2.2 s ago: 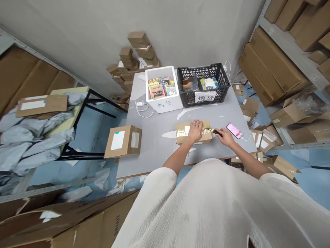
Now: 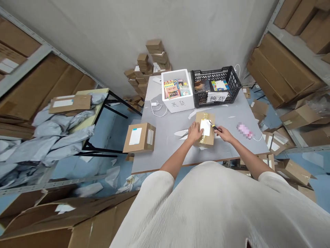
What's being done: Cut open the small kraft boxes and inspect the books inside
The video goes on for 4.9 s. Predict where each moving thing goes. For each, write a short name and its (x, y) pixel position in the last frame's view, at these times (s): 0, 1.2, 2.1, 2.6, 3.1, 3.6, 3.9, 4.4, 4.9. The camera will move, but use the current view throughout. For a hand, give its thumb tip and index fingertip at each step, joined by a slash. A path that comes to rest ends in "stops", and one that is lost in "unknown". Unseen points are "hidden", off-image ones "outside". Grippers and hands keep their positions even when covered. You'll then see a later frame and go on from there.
black and yellow utility knife: (217, 129) (228, 129) (228, 129) (235, 140) (234, 134) (230, 133) stops
left hand: (203, 129)/(200, 124) (210, 141)/(213, 129) (210, 142)/(212, 132) (210, 141)/(213, 131) (211, 129)/(214, 123) stops
right hand: (215, 131)/(216, 130) (227, 126)/(227, 131) (228, 131)/(228, 132) (230, 139)/(232, 141) (232, 131)/(232, 135) (230, 136)/(227, 132) stops

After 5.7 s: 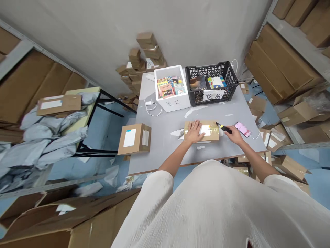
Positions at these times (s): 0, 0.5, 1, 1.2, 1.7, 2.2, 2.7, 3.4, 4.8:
small taped kraft box: (202, 131) (202, 130) (208, 134) (207, 130) (206, 125) (210, 134) stops
black and yellow utility knife: (224, 128) (219, 127) (227, 123) (226, 126) (225, 126) (226, 123) (213, 125) (203, 131) (224, 129)
left hand: (204, 133)/(202, 124) (195, 143)/(191, 129) (198, 131)/(192, 121) (196, 134)/(191, 122) (195, 135)/(191, 126) (193, 133)/(194, 127) (197, 133)/(194, 126) (198, 133)/(194, 126) (196, 135)/(199, 126)
right hand: (224, 131)/(224, 127) (218, 130)/(219, 128) (225, 125)/(226, 125) (224, 128)/(225, 128) (223, 129)/(225, 127) (223, 125)/(226, 124) (214, 126)/(211, 125) (202, 132)/(202, 132) (223, 130)/(224, 131)

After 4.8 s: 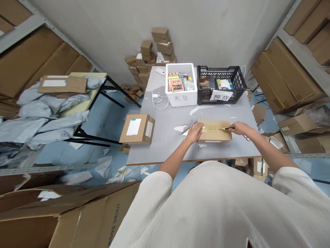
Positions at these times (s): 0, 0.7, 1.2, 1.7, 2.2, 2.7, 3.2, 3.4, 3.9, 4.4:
black and yellow utility knife: (229, 129) (244, 128) (240, 126) (238, 128) (236, 128) (246, 133) (237, 132) (236, 133) (239, 127) (219, 122)
left hand: (201, 132)/(204, 124) (199, 131)/(205, 124) (220, 141)/(222, 130) (219, 141)/(221, 130) (219, 141)/(221, 131) (221, 131)/(222, 124) (219, 129)/(221, 121) (220, 128)/(220, 121) (221, 130)/(220, 121) (213, 141)/(211, 129)
right hand: (229, 130)/(229, 131) (244, 129)/(247, 132) (240, 128)/(241, 131) (239, 130)/(237, 130) (236, 130)/(239, 132) (242, 132)/(244, 135) (239, 135)/(235, 131) (237, 136)/(233, 132) (241, 130)/(239, 125) (221, 126)/(218, 122)

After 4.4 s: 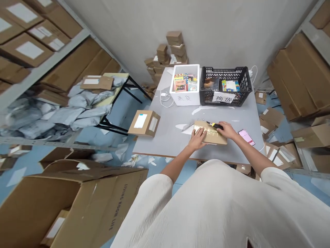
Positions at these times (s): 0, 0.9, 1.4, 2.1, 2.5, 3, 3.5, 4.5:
small taped kraft box: (210, 133) (213, 127) (211, 125) (205, 129) stops
black and yellow utility knife: (217, 125) (225, 130) (231, 127) (228, 132) (231, 131) (229, 131) (236, 139) (235, 140)
left hand: (207, 143)/(207, 131) (213, 128)/(212, 123) (210, 138)/(219, 126) (215, 141)/(217, 130) (214, 142)/(216, 132) (215, 142)/(217, 133) (215, 142)/(217, 133) (217, 138)/(218, 128)
right hand: (217, 129)/(215, 125) (225, 134)/(225, 131) (228, 128)/(229, 128) (228, 132)/(229, 135) (230, 133)/(230, 133) (228, 133)/(228, 135) (231, 138)/(233, 141) (233, 137)/(234, 140)

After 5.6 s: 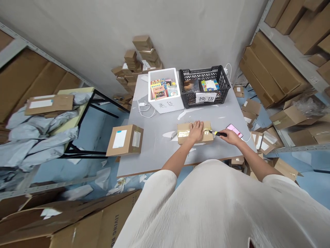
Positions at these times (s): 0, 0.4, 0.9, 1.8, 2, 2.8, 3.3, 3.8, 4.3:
black and yellow utility knife: (220, 134) (218, 133) (220, 132) (218, 129) (214, 128) (221, 133) (219, 137) (215, 143) (215, 143)
left hand: (203, 131)/(203, 122) (204, 131)/(203, 122) (203, 131)/(203, 123) (199, 134)/(198, 127) (193, 140)/(190, 131) (192, 144)/(188, 134) (186, 138)/(180, 130) (186, 139)/(176, 128) (186, 140)/(182, 131)
right hand: (219, 136)/(218, 133) (218, 135)/(216, 131) (219, 134)/(217, 131) (217, 132)/(217, 129) (215, 131)/(215, 128) (220, 136)/(222, 136) (211, 130)/(212, 126) (212, 125)/(214, 120) (205, 123)/(205, 120)

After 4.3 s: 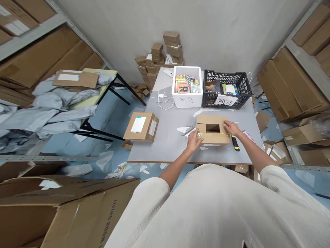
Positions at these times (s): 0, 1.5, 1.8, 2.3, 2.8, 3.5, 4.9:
book in translucent white wrap: hidden (213, 137) (213, 137) (213, 137) (213, 137) (208, 138) (243, 121)
left hand: (202, 137)/(200, 128) (200, 146)/(196, 132) (201, 147)/(200, 126) (202, 146)/(203, 123) (202, 145)/(204, 125) (203, 146)/(204, 125) (200, 143)/(203, 130)
right hand: (223, 124)/(222, 122) (218, 131)/(221, 123) (222, 129)/(224, 121) (237, 132)/(239, 130) (231, 128)/(229, 121) (210, 139)/(207, 135) (254, 118)/(251, 117)

